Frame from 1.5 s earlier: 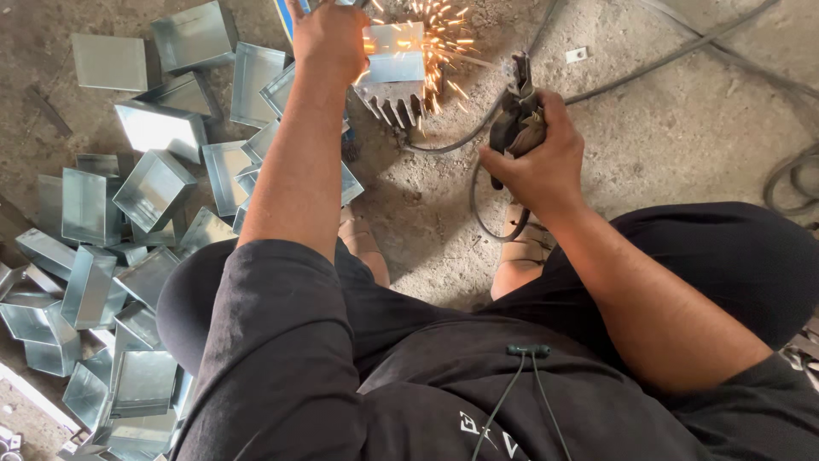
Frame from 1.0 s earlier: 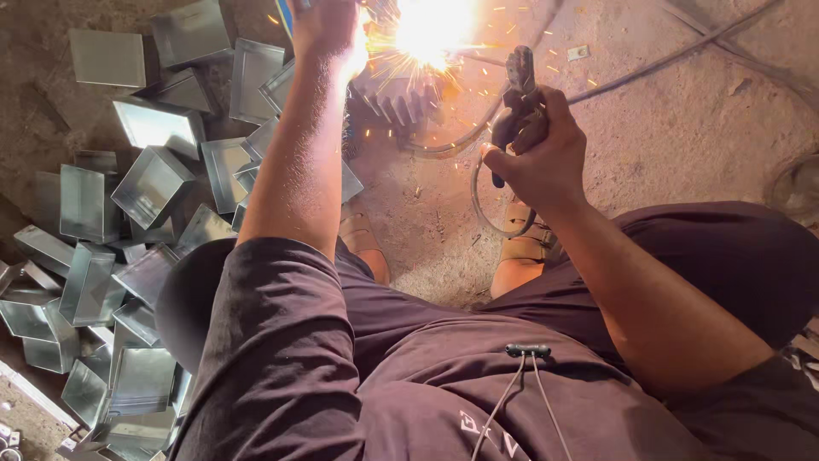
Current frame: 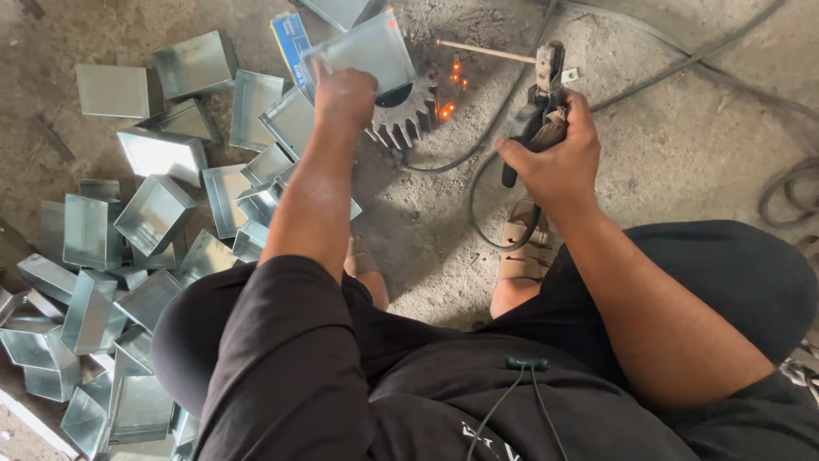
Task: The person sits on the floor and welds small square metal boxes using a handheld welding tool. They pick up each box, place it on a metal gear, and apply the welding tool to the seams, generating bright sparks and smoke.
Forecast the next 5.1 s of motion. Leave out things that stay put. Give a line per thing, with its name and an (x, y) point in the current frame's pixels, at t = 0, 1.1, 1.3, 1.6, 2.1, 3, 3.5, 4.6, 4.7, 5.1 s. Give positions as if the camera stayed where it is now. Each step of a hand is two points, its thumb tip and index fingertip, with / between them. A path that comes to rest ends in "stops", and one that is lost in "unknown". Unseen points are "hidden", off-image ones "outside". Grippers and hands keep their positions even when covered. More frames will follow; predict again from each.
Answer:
welding electrode holder with rod: (539, 113) (511, 128) (510, 129) (509, 126) (510, 124) (586, 61) (623, 59) (567, 65) (568, 65) (605, 84)
small square metal box: (367, 56) (392, 91) (393, 90) (392, 88) (390, 91) (388, 95) hidden hidden hidden hidden
small square metal box: (352, 209) (352, 209) (352, 209) (352, 209) (352, 209) (352, 209) (352, 209) (277, 69) (329, 54) (405, 93)
left hand: (360, 106)/(369, 95) (364, 95)/(371, 80) (363, 97)/(371, 82) (348, 78)/(349, 65) (354, 70)/(352, 52) (381, 102)/(373, 74) outside (319, 87)/(308, 85) (340, 79)/(334, 69) (417, 114)/(413, 104)
right hand: (503, 140)/(546, 101) (486, 161)/(520, 109) (486, 161)/(517, 110) (487, 160)/(515, 109) (486, 159)/(516, 105) (535, 101)/(587, 57) (570, 87)/(615, 54) (526, 94)/(563, 55) (526, 98)/(566, 54) (558, 113)/(598, 73)

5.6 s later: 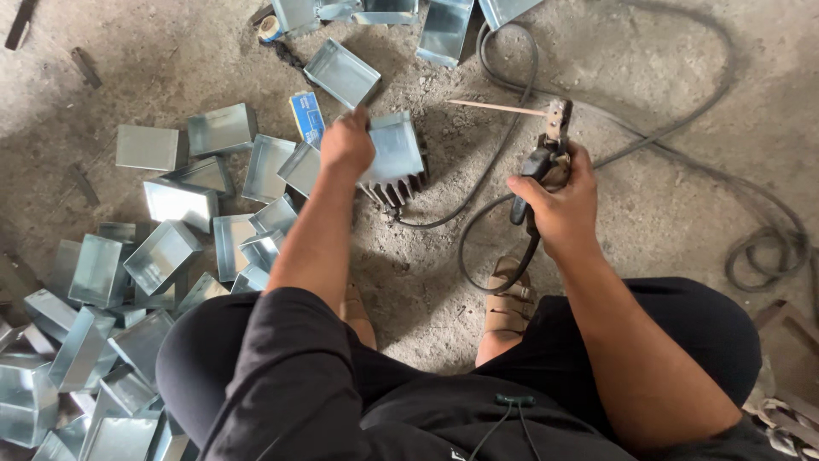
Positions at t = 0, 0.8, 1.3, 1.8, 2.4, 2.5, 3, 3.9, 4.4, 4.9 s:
welding electrode holder with rod: (545, 156) (489, 178) (486, 176) (488, 177) (487, 173) (489, 173) (509, 162) (495, 169) stops
left hand: (365, 134)/(366, 123) (363, 154)/(356, 122) (360, 147)/(348, 125) (363, 149)/(352, 134) (366, 151)/(351, 111) (365, 150)/(349, 107) (368, 168)/(373, 162) (360, 145)/(376, 128) stops
right hand: (513, 179)/(544, 146) (460, 204)/(495, 166) (461, 204)/(485, 167) (466, 206)/(485, 165) (461, 205)/(485, 168) (460, 200)/(492, 164) (479, 188)/(514, 153) (464, 195)/(500, 156) (463, 195)/(496, 155) (468, 196)/(490, 159)

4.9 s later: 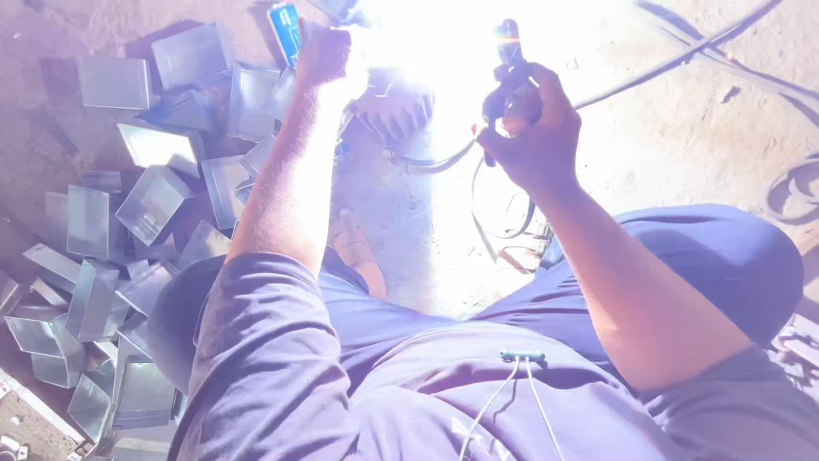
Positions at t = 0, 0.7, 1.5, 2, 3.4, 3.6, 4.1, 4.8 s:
welding electrode holder with rod: (512, 90) (526, 81) (529, 77) (518, 95) (518, 89) (514, 93) stops
left hand: (354, 67)/(371, 44) (355, 92)/(371, 89) (368, 68)/(366, 29) (359, 81)/(363, 50) (358, 73)/(351, 56) (361, 77)/(360, 40) (361, 81)/(360, 47) (359, 72)/(348, 57)
right hand: (483, 125)/(509, 78) (484, 112)/(530, 64) (490, 108)/(539, 59) (483, 127)/(523, 84) (481, 123)/(517, 74) (486, 121)/(518, 76) (478, 129)/(516, 80) (480, 131)/(505, 87)

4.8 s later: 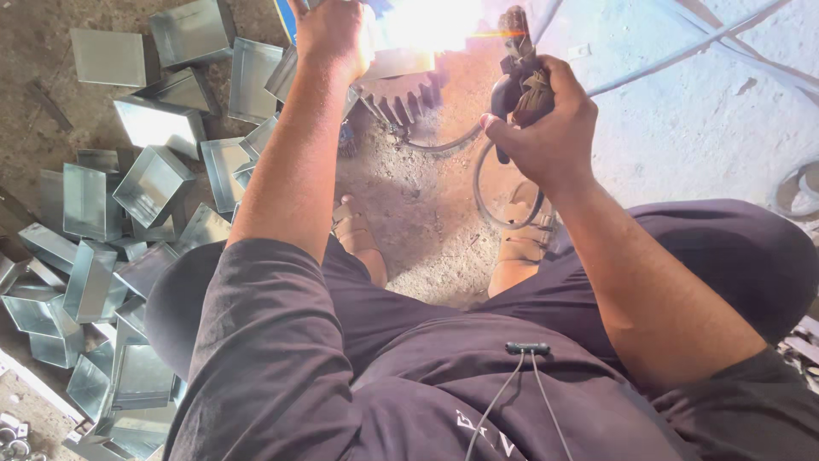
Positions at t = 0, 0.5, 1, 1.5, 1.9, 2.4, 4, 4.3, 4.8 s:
welding electrode holder with rod: (522, 79) (535, 73) (545, 67) (528, 71) (516, 83) (511, 81) (571, 35) (558, 56) (533, 56)
left hand: (365, 53)/(353, 37) (368, 48)/(363, 13) (364, 77)/(376, 70) (360, 57)/(370, 30) (352, 57)/(375, 55) (352, 42)/(352, 33) outside (343, 67)/(327, 68) (331, 124)/(323, 121)
right hand: (491, 117)/(519, 71) (496, 108)/(545, 55) (504, 100)/(549, 59) (489, 106)/(535, 59) (479, 117)/(521, 69) (480, 117)/(512, 68) (526, 69)/(574, 32) (516, 85)/(558, 48) (496, 86)/(531, 55)

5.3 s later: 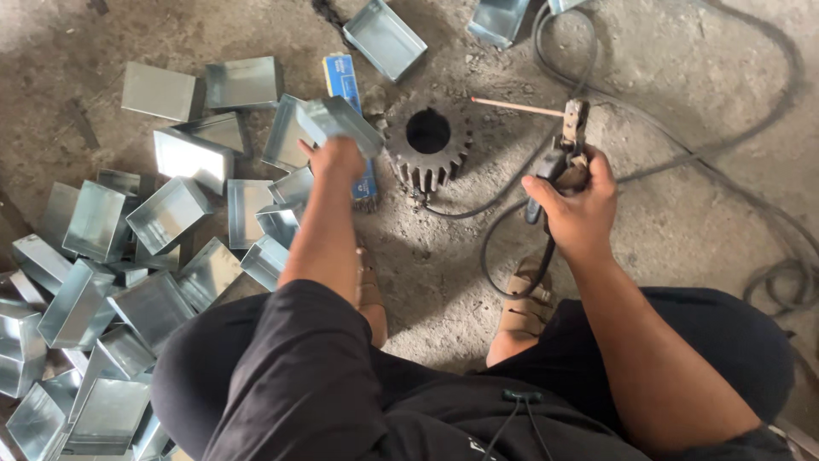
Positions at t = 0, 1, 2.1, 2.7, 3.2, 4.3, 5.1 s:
welding electrode holder with rod: (563, 156) (626, 155) (556, 182) (548, 181) (550, 182) (571, 163) (539, 173)
small square metal box: (340, 127) (472, 156) (516, 175) (516, 172) (516, 170) (526, 128) (519, 166)
left hand: (353, 164)/(350, 156) (404, 126)/(403, 124) (400, 144)/(401, 110) (401, 143)/(399, 112) (402, 134)/(397, 111) (407, 129)/(408, 99) (395, 137)/(407, 112)
right hand: (529, 179)/(562, 158) (586, 171)/(621, 147) (527, 203)/(562, 177) (518, 200)/(554, 173) (522, 202)/(551, 172) (535, 179)/(569, 163) (508, 191)/(553, 157)

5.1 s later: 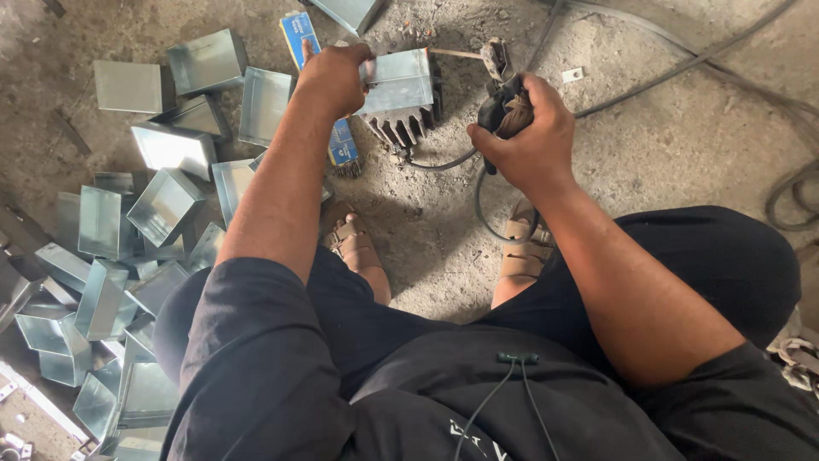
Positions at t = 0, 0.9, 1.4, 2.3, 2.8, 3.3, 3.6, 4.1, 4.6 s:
welding electrode holder with rod: (504, 102) (502, 100) (525, 87) (535, 80) (515, 105) (503, 115) (503, 114) (502, 114) (532, 91)
left hand: (360, 90)/(368, 60) (359, 95)/(360, 68) (373, 93)/(374, 65) (360, 70)/(360, 37) (365, 95)/(367, 55) (363, 96)/(364, 56) (363, 96)/(364, 60) (355, 63)/(352, 51) (375, 71)/(361, 7)
right hand: (473, 127)/(517, 82) (473, 126)/(502, 87) (489, 107)/(529, 73) (498, 102)/(537, 75) (484, 128)/(517, 102) (477, 137)/(508, 98) (475, 136)/(509, 97) (481, 138)/(502, 92) (498, 112)/(529, 85)

